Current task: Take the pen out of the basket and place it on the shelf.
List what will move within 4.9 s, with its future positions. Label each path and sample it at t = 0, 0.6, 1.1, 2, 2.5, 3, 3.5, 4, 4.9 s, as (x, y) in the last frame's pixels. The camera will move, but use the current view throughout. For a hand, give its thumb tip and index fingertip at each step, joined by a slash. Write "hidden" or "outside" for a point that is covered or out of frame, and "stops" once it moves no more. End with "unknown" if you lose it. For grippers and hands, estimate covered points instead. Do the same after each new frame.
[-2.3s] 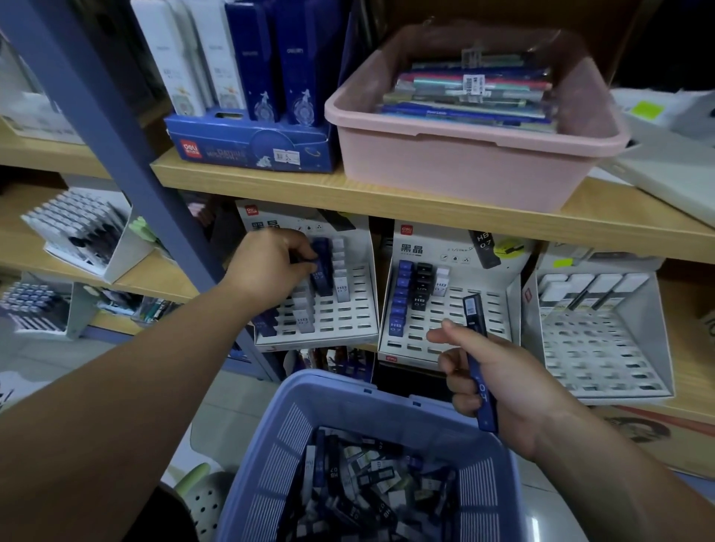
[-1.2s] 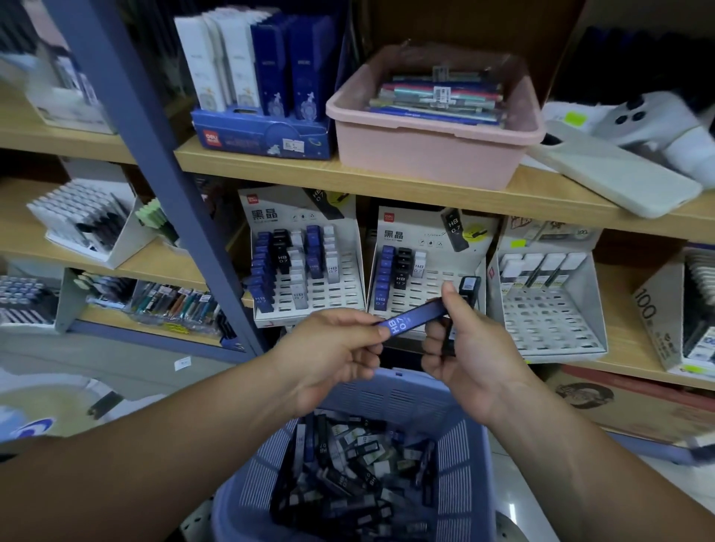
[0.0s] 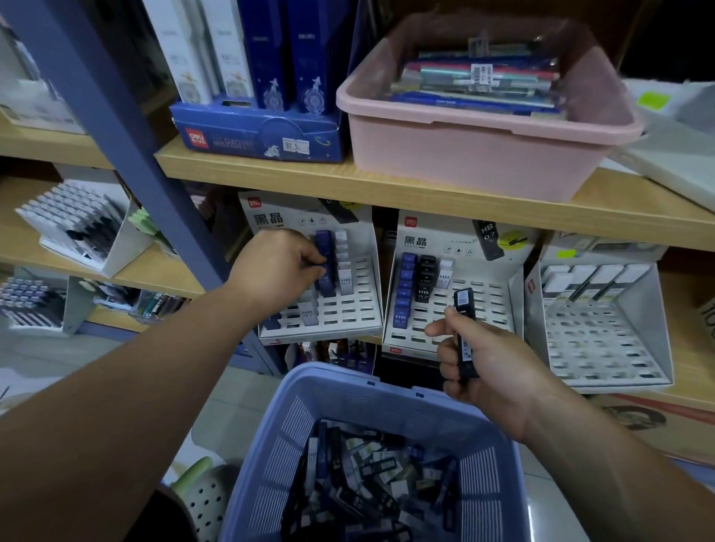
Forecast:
blue plastic basket: (374, 464) (374, 464) (374, 464) (374, 464) (374, 464) (374, 464) (374, 464) (388, 494) (400, 491)
black pencil lead case: (466, 333) (441, 344) (388, 336) (294, 246) (294, 264) (294, 275) stops
left hand: (320, 265)/(320, 258) (270, 264)/(268, 248) (238, 325)/(249, 283) (259, 282)/(259, 248) (255, 287)/(254, 250) (248, 288)/(243, 250) (249, 447)/(254, 421) (250, 457)/(261, 423) (250, 456)/(258, 424)
right hand: (443, 308)/(423, 332) (436, 333)/(427, 334) (350, 346)/(345, 336) (285, 217)/(284, 211) (287, 251)/(284, 242) (299, 254)/(299, 253) (368, 475)/(383, 453) (343, 533)/(361, 469) outside/(332, 505)

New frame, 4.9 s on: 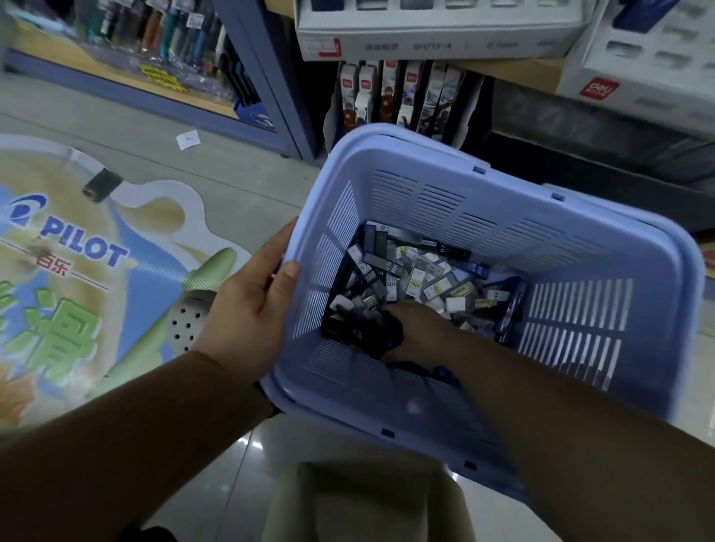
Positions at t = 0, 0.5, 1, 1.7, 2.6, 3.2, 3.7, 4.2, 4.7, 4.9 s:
blue plastic basket: (475, 313) (475, 313) (473, 314) (462, 319) (437, 304) stops
bunch of pencil lead cases: hidden hidden hidden (431, 305) hidden hidden outside outside outside outside
right hand: (379, 362)/(377, 311) (378, 358)/(375, 325) (393, 363)/(393, 342) (417, 357)/(422, 314) unknown

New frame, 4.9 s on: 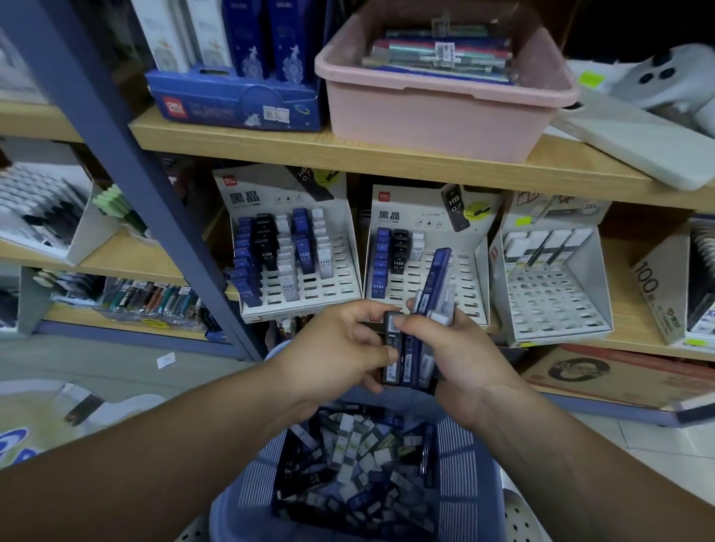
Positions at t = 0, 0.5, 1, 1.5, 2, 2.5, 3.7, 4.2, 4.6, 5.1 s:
bunch of pencil lead cases: (425, 324) (456, 318) (475, 318) (493, 319) (500, 322) (493, 312) (482, 324) (494, 326) (493, 325) (442, 356)
black pencil lead case: (392, 348) (416, 319) (437, 317) (398, 265) stops
blue pencil lead case: hidden hidden hidden (476, 345) (483, 348) (472, 337) (399, 263) (400, 275) stops
blue pencil lead case: hidden hidden hidden hidden hidden hidden (481, 289) (493, 291) (491, 290) (421, 323)
left hand: (398, 352)/(403, 309) (421, 320)/(421, 276) (430, 300)/(435, 282) (391, 257)/(392, 254) (393, 261)/(396, 254) (482, 339)/(471, 312) (394, 256)/(394, 252) (393, 268)/(393, 268) (395, 278)/(397, 274) (422, 296)/(410, 290)
right hand: (391, 322)/(396, 305) (418, 313)/(421, 296) (440, 314)/(441, 298) (457, 312)/(464, 299) (463, 316)/(469, 303) (457, 295)/(458, 290) (449, 315)/(450, 309) (461, 318)/(461, 309) (459, 319)/(460, 310) (408, 360)/(414, 347)

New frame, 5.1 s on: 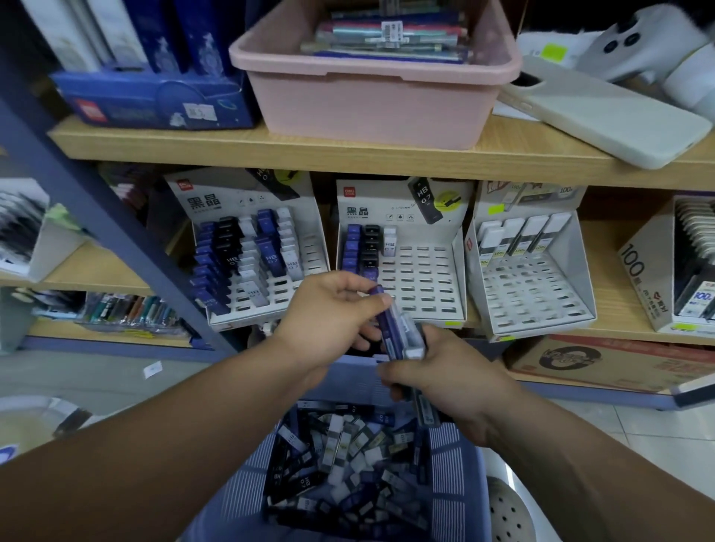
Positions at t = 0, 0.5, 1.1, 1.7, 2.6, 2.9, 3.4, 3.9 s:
bunch of pencil lead cases: (411, 358) (349, 354) (366, 331) (377, 319) (343, 376) (379, 362) (378, 346) (362, 342)
blue pencil lead case: (388, 324) (308, 330) (254, 251) (269, 264) stops
white pencil lead case: hidden hidden hidden hidden (319, 335) (322, 310) (337, 325) (286, 351)
left hand: (388, 296)/(377, 290) (287, 300)/(297, 286) (238, 233)/(241, 220) (259, 247)/(265, 236) (309, 302)/(320, 301) (288, 291)/(287, 289) (343, 353)/(352, 328) (298, 342)/(316, 314)
right hand: (375, 365)/(383, 350) (307, 344)/(309, 342) (327, 319)/(332, 319) (339, 308)/(344, 306) (296, 365)/(298, 356) (336, 329)/(342, 327) (338, 315)/(340, 318) (322, 321)/(325, 319)

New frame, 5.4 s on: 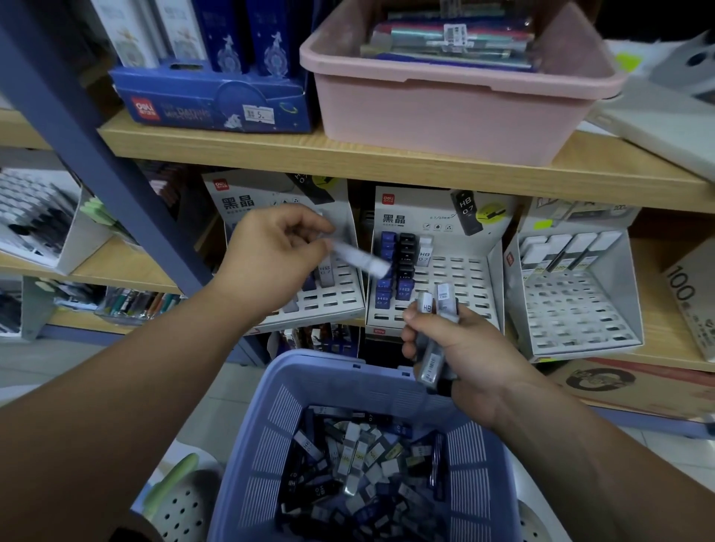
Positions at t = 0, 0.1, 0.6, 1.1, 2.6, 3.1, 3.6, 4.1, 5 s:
bunch of pencil lead cases: (437, 338) (441, 327) (429, 327) (438, 330) (415, 375) (509, 372) (565, 379) (571, 372) (510, 406)
white pencil lead case: (355, 256) (377, 241) (377, 328) (325, 274) stops
white pencil lead case: (425, 313) (431, 300) (418, 300) (428, 304) (391, 352) (421, 304) (434, 256) (428, 256) (425, 264)
left hand: (323, 243)/(329, 231) (336, 256)/(334, 250) (365, 370)/(393, 281) (316, 259)/(310, 252) (385, 334)/(390, 327) (401, 294)/(402, 280) (425, 245)/(431, 240) (422, 243)/(428, 239) (486, 328)/(487, 334)
right hand: (399, 309)/(402, 309) (406, 296)/(410, 297) (392, 303)/(398, 294) (400, 308)/(409, 298) (375, 360)/(370, 350) (464, 340)/(480, 345) (523, 345)/(535, 349) (527, 335)/(543, 339) (455, 385)/(473, 381)

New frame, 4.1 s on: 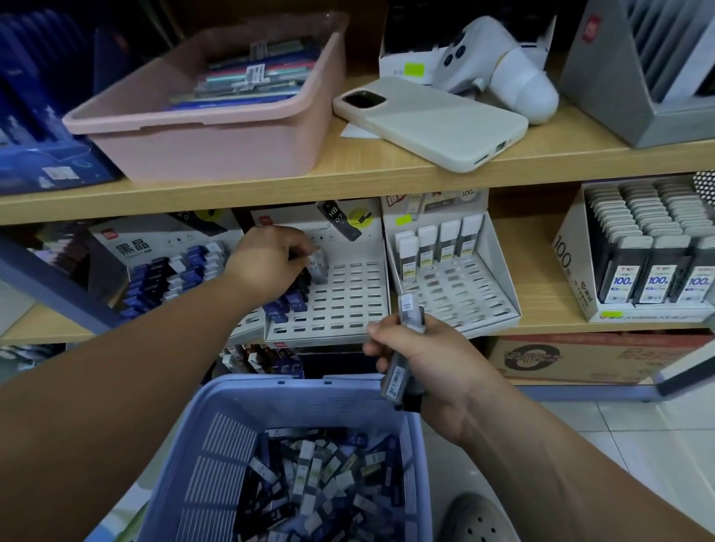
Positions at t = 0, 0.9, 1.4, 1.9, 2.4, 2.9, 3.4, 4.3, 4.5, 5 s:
bunch of pencil lead cases: (404, 352) (328, 392) (350, 359) (300, 370) (297, 359) (303, 346) (301, 345) (305, 351) (317, 352) (342, 342)
white pencil lead case: hidden (311, 346) (285, 328) (199, 316) (178, 311) (204, 312) stops
white pencil lead case: hidden hidden hidden hidden (294, 370) (301, 357) (299, 345) (293, 342) (293, 348) (295, 331)
left hand: (305, 255)/(312, 250) (309, 323)/(314, 329) (249, 328)/(256, 311) (163, 301)/(161, 303) (158, 301)/(155, 299) (195, 295)/(197, 288) (200, 298)/(202, 287) (284, 363)/(284, 316) (282, 368)/(292, 317) (287, 326)/(301, 290)
right hand: (364, 324)/(376, 325) (280, 381)/(286, 374) (301, 322)/(307, 324) (256, 320)/(258, 327) (259, 315)/(264, 321) (269, 307)/(274, 311) (289, 283)/(276, 308) (283, 278)/(280, 307) (275, 288)/(285, 317) (298, 307)/(306, 308)

